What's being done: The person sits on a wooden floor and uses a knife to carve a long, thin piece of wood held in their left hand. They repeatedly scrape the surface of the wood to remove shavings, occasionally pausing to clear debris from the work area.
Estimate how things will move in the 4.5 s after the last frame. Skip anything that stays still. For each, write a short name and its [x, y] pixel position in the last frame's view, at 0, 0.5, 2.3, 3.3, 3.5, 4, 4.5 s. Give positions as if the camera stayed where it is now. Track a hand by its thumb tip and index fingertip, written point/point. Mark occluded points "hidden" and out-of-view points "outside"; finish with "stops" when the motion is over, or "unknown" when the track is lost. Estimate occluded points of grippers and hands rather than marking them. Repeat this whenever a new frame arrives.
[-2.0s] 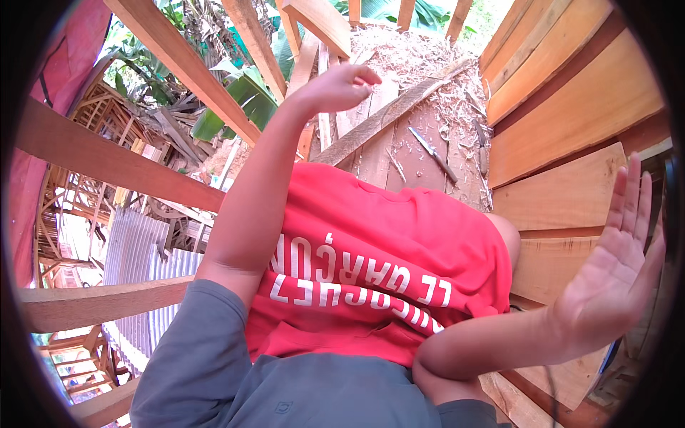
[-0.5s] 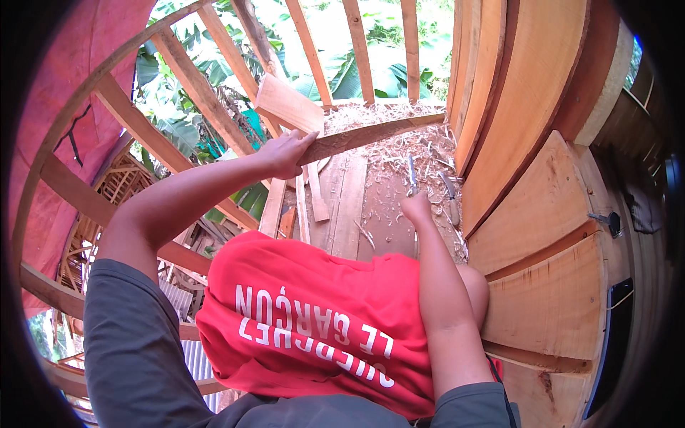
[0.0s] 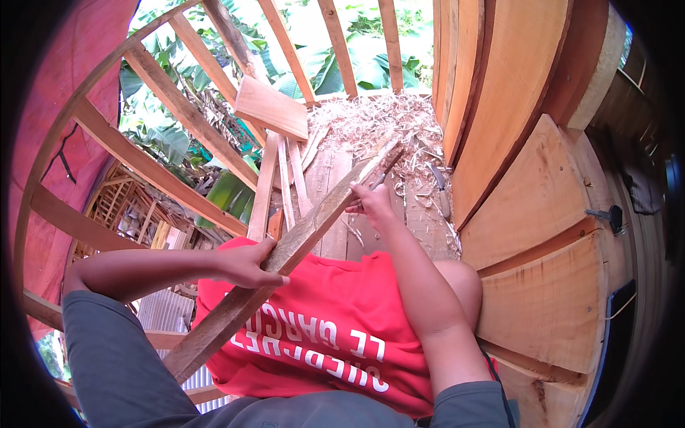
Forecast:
long rough wooden plank: [300, 240] [291, 256] [299, 281] [301, 277] [306, 275] [301, 271] [296, 269]
knife with dark handle: [381, 179] [338, 177] [346, 199] [346, 199] [380, 198] [381, 169] [326, 233]
left hand: [285, 281]/[275, 248] [302, 221]/[308, 236] [302, 241]/[306, 255] [306, 240]/[311, 253] [307, 243]/[313, 255] [301, 240]/[308, 258] [296, 239]/[303, 256]
right hand: [352, 183]/[355, 188] [328, 191]/[336, 200] outside/[185, 383] unknown

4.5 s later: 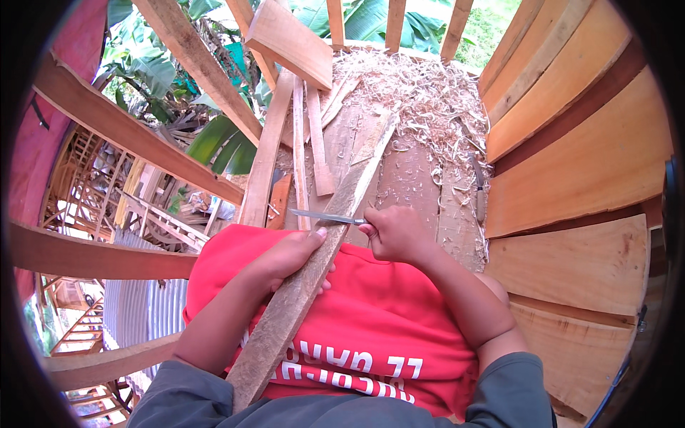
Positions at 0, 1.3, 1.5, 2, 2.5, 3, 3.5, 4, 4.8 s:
long rough wooden plank: [316, 264] [313, 261] [315, 257] [314, 260] [313, 262] [308, 246] [312, 248] stops
knife with dark handle: [355, 221] [352, 207] [368, 191] [370, 185] [347, 213] [365, 181] [369, 183] [361, 194] [389, 166]
left hand: [324, 231]/[327, 250] [319, 236]/[325, 248] [317, 236]/[323, 248] [317, 239]/[325, 252] [314, 241]/[322, 253] [303, 228]/[319, 243] [301, 230]/[317, 243] [304, 230]/[315, 244] [310, 234]/[321, 248]
right hand: [369, 221]/[378, 220] [372, 206]/[381, 210] [376, 199]/[384, 204] [375, 199]/[382, 204] [369, 203]/[377, 210] [371, 194]/[380, 200] [377, 188]/[385, 195] [364, 200]/[370, 205] [383, 179]/[391, 186]

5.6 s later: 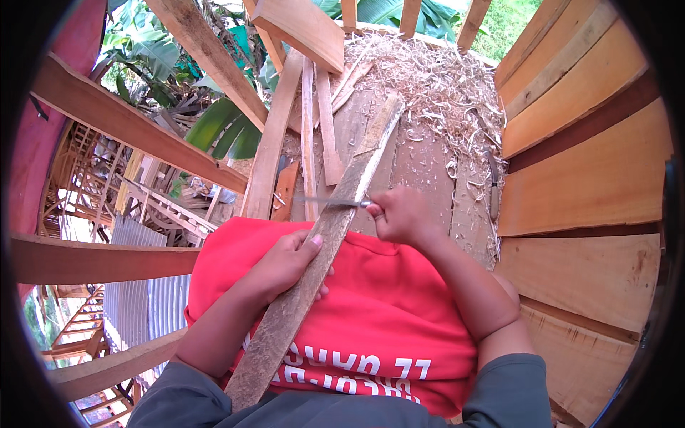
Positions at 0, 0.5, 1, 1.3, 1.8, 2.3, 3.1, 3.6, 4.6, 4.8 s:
long rough wooden plank: [320, 257] [324, 256] [313, 245] [307, 255] [318, 264] [307, 265] [312, 304] [287, 312] [300, 266] [291, 259]
knife with dark handle: [360, 203] [411, 158] [398, 208] [430, 159] stops
left hand: [320, 236]/[327, 248] [322, 233]/[330, 247] [312, 221]/[323, 236] [311, 218]/[323, 230] [330, 218]/[344, 229] [330, 218]/[346, 228] [353, 252]/[374, 255] [323, 257]/[346, 261] [317, 212]/[341, 219] [305, 202]/[327, 217]
right hand: [380, 200]/[388, 205] [422, 158]/[426, 166] [418, 200]/[419, 194] [412, 187]/[414, 177] [355, 242]/[348, 221] [411, 258]/[418, 243] [522, 236]/[528, 224] [368, 199]/[373, 209] [386, 148]/[379, 166] [347, 228]/[347, 221]

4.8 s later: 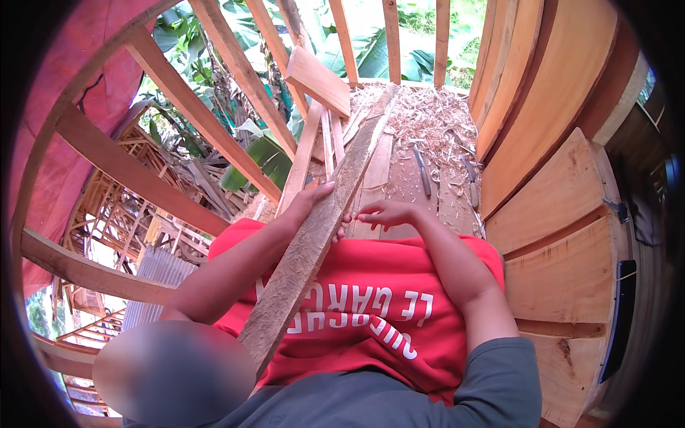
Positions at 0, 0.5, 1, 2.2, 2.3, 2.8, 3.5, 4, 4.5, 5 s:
knife with dark handle: [422, 170] [422, 170] [429, 168] [388, 210] [377, 214] [368, 211] [373, 212] [367, 217] [368, 202] [392, 216]
left hand: [331, 182]/[345, 197] [333, 185]/[346, 204] [322, 190]/[335, 205] [320, 187]/[336, 205] [321, 187]/[335, 204] [323, 187]/[339, 207] [322, 190]/[339, 206] [312, 186]/[330, 200] [313, 186]/[331, 200] [318, 190]/[333, 203]
right hand: [360, 220]/[361, 222] [390, 214]/[394, 214] [436, 182]/[444, 177] [407, 219]/[404, 214] [397, 222]/[395, 215] [381, 275]/[388, 277] [391, 225]/[391, 214] [391, 234]/[391, 228] [390, 219]/[390, 213] [416, 226]/[408, 221]

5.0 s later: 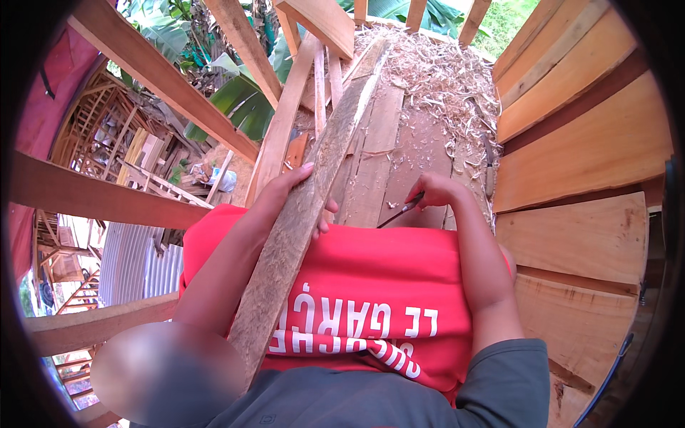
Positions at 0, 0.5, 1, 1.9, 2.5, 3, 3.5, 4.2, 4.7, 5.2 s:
long rough wooden plank: [304, 211] [308, 212] [306, 218] [308, 205] [306, 201] [306, 203] [318, 223] stops
knife with dark handle: [406, 208] [432, 190] [466, 149] [403, 175] [411, 125] [395, 140] [415, 128] [378, 163] [367, 154] [360, 161]
left hand: [310, 164]/[327, 180] [313, 167]/[331, 183] [316, 172]/[335, 188] [313, 165]/[331, 181] [307, 161]/[328, 182] [310, 164]/[329, 183] [328, 181]/[341, 206] [325, 184]/[340, 212] [319, 190]/[334, 214] [319, 189]/[334, 212]
right hand: [419, 204]/[409, 196] [442, 188]/[437, 175] [465, 158]/[465, 153] [420, 172]/[413, 163] [415, 144]/[411, 136] [400, 147]/[399, 142] [404, 148]/[405, 142] [382, 162]/[395, 187] stops

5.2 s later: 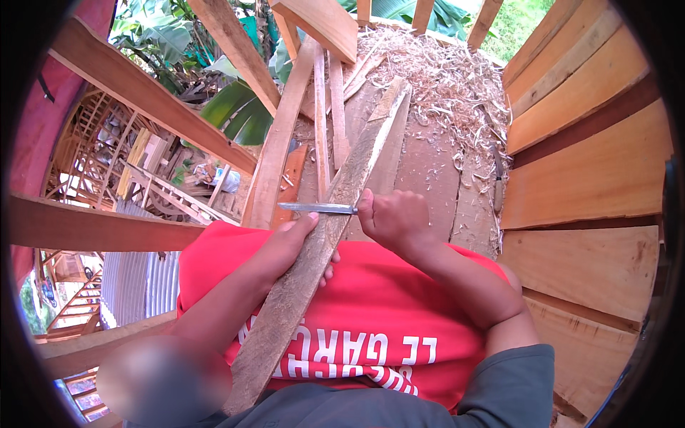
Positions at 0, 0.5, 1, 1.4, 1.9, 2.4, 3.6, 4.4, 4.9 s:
knife with dark handle: [352, 210] [361, 194] [377, 178] [362, 184] [384, 164] [383, 165] [381, 159] [390, 146] [388, 158]
right hand: [378, 181]/[392, 204] [380, 173]/[392, 197] [383, 170]/[394, 194] [388, 164]/[398, 185] [398, 155]/[408, 172] [399, 156]/[408, 172] [373, 169]/[403, 184] [391, 148]/[410, 178] [390, 152]/[403, 181]

